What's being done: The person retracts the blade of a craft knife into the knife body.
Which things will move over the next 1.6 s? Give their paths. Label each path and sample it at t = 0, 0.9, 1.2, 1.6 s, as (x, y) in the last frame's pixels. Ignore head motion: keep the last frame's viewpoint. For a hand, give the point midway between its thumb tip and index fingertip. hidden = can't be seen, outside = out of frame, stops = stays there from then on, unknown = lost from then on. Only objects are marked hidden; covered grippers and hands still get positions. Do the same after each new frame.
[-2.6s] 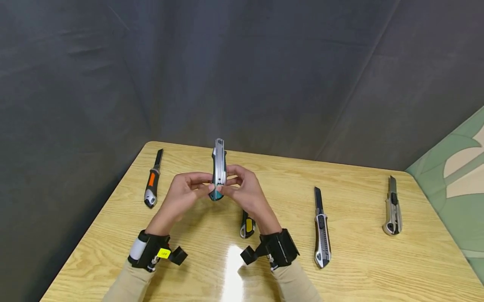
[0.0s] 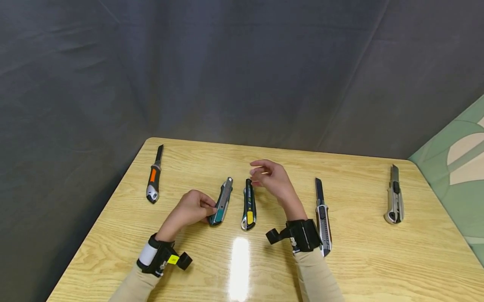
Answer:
left hand: (221, 209) (208, 200) (188, 186) (163, 181)
right hand: (257, 169) (248, 168) (240, 169) (233, 171)

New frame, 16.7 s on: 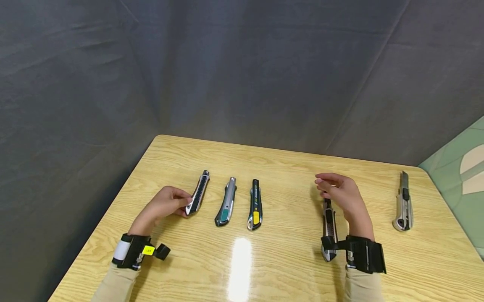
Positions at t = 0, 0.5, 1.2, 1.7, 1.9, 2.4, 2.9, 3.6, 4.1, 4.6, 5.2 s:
silver and brown craft knife with black blade: (329, 226) (329, 226) (329, 227) (329, 227) (328, 226) (327, 222) (311, 206) (301, 188) (298, 185) (296, 186) (293, 186)
left hand: (197, 201) (195, 202) (198, 196) (220, 189) (240, 190) (269, 200) (277, 204) (291, 206) (292, 204) stops
right hand: (322, 178) (336, 184) (334, 204) (332, 211) (331, 211) (326, 205) (314, 189) (310, 175) (308, 169) (305, 169) (301, 171)

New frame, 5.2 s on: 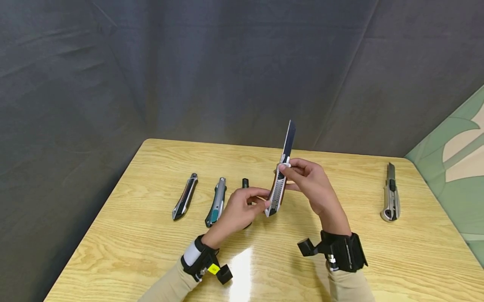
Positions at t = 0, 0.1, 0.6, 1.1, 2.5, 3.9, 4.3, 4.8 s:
silver and brown craft knife with black blade: (279, 183) (279, 183) (276, 179) (276, 180) (273, 181) stops
right hand: (287, 168) (286, 167) (283, 165) (282, 165) (278, 168) (276, 171) (274, 173) (273, 174)

